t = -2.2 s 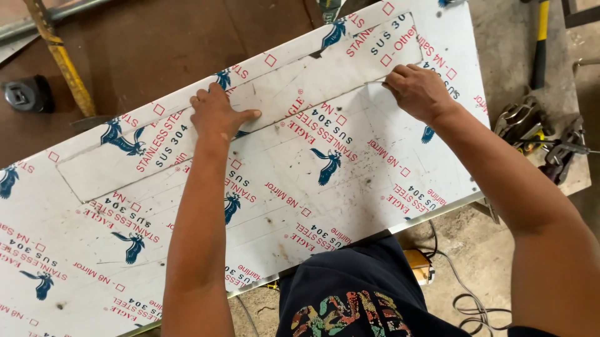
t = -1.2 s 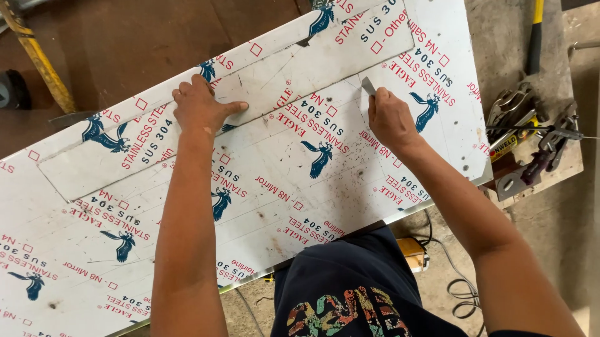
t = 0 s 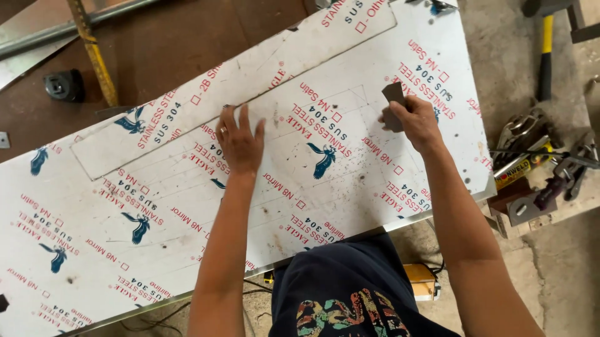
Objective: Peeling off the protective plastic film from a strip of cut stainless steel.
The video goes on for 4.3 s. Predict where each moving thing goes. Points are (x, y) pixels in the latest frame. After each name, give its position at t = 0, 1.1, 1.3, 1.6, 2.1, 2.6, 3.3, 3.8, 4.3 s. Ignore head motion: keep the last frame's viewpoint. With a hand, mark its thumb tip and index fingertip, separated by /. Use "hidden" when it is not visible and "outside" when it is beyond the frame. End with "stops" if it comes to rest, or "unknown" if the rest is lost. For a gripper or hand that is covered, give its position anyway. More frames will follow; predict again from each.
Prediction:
long film-covered steel strip: (234, 83) (250, 87) stops
small notched metal scraper piece: (394, 106) (402, 155) (429, 195) (421, 204) (437, 160) (421, 155) stops
left hand: (264, 121)/(244, 105) (289, 149)/(266, 130) (291, 150)/(269, 131) (294, 152)/(269, 131) (385, 205)/(375, 191) (384, 208)/(374, 193) (406, 185)/(398, 175) (410, 181)/(413, 165) (412, 181)/(412, 163)
right hand: (394, 102)/(391, 104) (402, 156)/(403, 155) (430, 195)/(433, 193) (425, 204)/(427, 200) (437, 161)/(440, 157) (419, 161)/(428, 157) (419, 159)/(428, 156) stops

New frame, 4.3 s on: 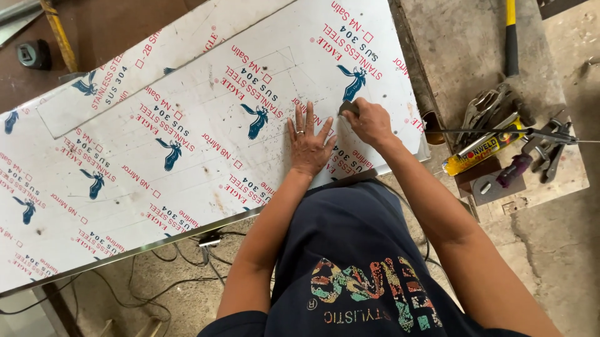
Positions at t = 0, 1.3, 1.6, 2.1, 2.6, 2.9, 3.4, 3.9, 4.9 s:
small notched metal scraper piece: (349, 110) (348, 111) (347, 110) (359, 97) (368, 96) stops
crumpled black-and-white plastic film: hidden hidden hidden hidden hidden (336, 116) (321, 128) (278, 137) (293, 131)
left hand: (336, 138)/(334, 120) (341, 134)/(339, 115) (340, 135)/(339, 114) (338, 122)/(339, 116) (338, 117)/(332, 114) (335, 118)/(330, 118) (324, 131)/(314, 132) (279, 137)/(276, 135) (284, 139)/(287, 122)
right hand: (344, 113)/(355, 112) (342, 113)/(354, 114) (341, 113)/(352, 112) (356, 104)/(367, 86) (340, 124)/(343, 115) (337, 120)/(341, 119) (322, 120)/(325, 122) (274, 130)/(277, 128) (305, 135)/(308, 130)

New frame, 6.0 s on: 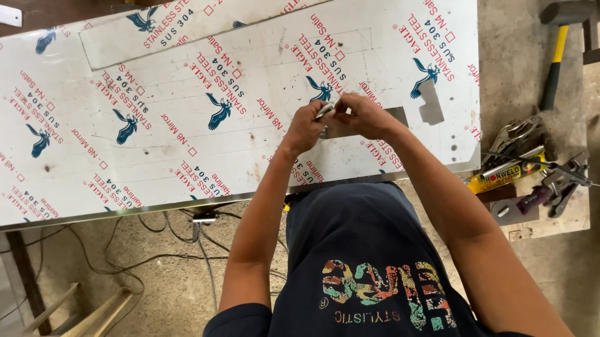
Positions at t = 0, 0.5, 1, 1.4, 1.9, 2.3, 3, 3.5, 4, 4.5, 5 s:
crumpled black-and-white plastic film: (327, 110) (310, 110) (289, 125) (225, 125) (162, 120) (143, 137) (62, 148) (32, 161) (53, 171) (43, 179) outside
left hand: (331, 114)/(331, 113) (315, 101)/(318, 101) (289, 128)/(293, 113) (235, 125)/(242, 125) (172, 121)/(178, 121) (128, 135)/(127, 122) (72, 139)/(89, 158) outside (76, 175)/(74, 169) (18, 189)/(18, 189) outside/(3, 216)
right hand: (339, 118)/(339, 114) (319, 135)/(317, 127) (289, 132)/(282, 122) (268, 126)/(265, 117) (221, 165)/(216, 146) (195, 146)/(192, 144) (131, 160)/(122, 144) (104, 172)/(109, 170) (43, 173)/(37, 173) (96, 200)/(86, 185) (67, 191)/(73, 189)

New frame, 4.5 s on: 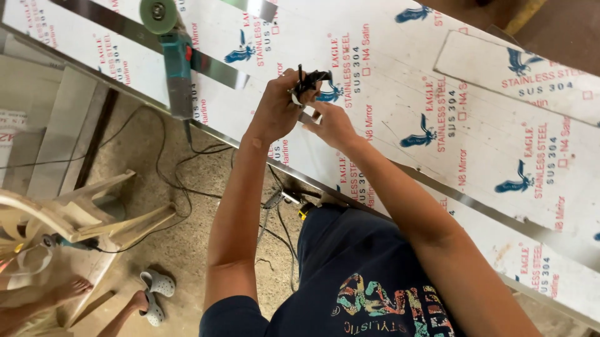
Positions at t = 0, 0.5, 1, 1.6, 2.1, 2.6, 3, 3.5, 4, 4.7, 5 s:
crumpled black-and-white plastic film: (308, 84) (226, 89) (277, 104) (228, 99) (344, 147) (364, 145) (356, 142) (347, 144) (343, 146) (346, 144) (317, 141)
left hand: (314, 91)/(313, 91) (241, 83)/(250, 84) (272, 116)/(273, 108) (216, 95)/(224, 83) (352, 150)/(337, 114) (269, 95)/(265, 98) (258, 99)/(256, 100) (260, 100)/(259, 97) (259, 101)/(260, 97) (243, 107)/(240, 107) (301, 135)/(297, 130)
right hand: (305, 126)/(307, 105) (293, 98)/(295, 99) (289, 98)/(284, 94) (258, 92)/(257, 89) (343, 120)/(334, 121) (355, 118)/(358, 126) (340, 119)/(346, 125) (330, 126)/(336, 130) (325, 128)/(330, 135) (329, 125)/(333, 130) (316, 119)/(313, 127)

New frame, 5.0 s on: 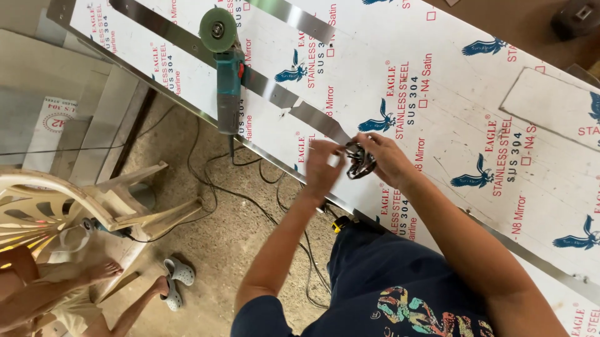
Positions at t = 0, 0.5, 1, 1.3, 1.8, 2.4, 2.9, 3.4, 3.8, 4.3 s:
crumpled black-and-white plastic film: (360, 159) (382, 162) (382, 165) (370, 164) (383, 162) (413, 165) (413, 165) (411, 166) (412, 164) (401, 165)
left hand: (341, 151)/(338, 146) (293, 115)/(291, 114) (279, 109)/(277, 111) (328, 140)/(328, 137) (287, 113)/(284, 112) (342, 128)/(322, 112) (318, 109)/(304, 96) (301, 96)/(301, 97) (302, 95)/(299, 98) (297, 96)/(297, 98)
right hand: (362, 137)/(356, 145) (370, 142)/(369, 147) (368, 145)/(368, 152) (366, 139)/(359, 148) (373, 145)/(367, 145) (404, 132)/(400, 145) (402, 134)/(400, 147) (402, 136)/(399, 148) (402, 135)/(401, 147) (392, 138)/(390, 149)

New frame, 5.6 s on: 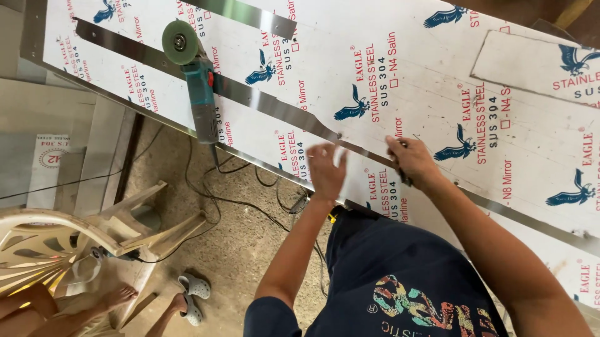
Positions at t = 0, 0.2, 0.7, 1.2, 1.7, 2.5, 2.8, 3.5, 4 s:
crumpled black-and-white plastic film: (403, 167) (414, 169) (361, 147) (356, 144) (356, 146) (354, 145) (355, 146) (367, 144) (390, 134)
left hand: (345, 150)/(333, 140) (335, 133)/(326, 120) (336, 139)/(337, 133) (346, 146)/(349, 137) (344, 140)/(343, 136) (347, 145)/(346, 142) (344, 145)/(344, 141) (335, 133)/(332, 131) (344, 142)/(346, 134)
right hand: (384, 139)/(386, 157) (400, 141)/(402, 159) (358, 148)/(362, 144) (354, 148)/(361, 142) (354, 151)/(361, 145) (354, 150)/(361, 145) (354, 151)/(361, 144) (359, 145)/(367, 142) (379, 132)/(387, 131)

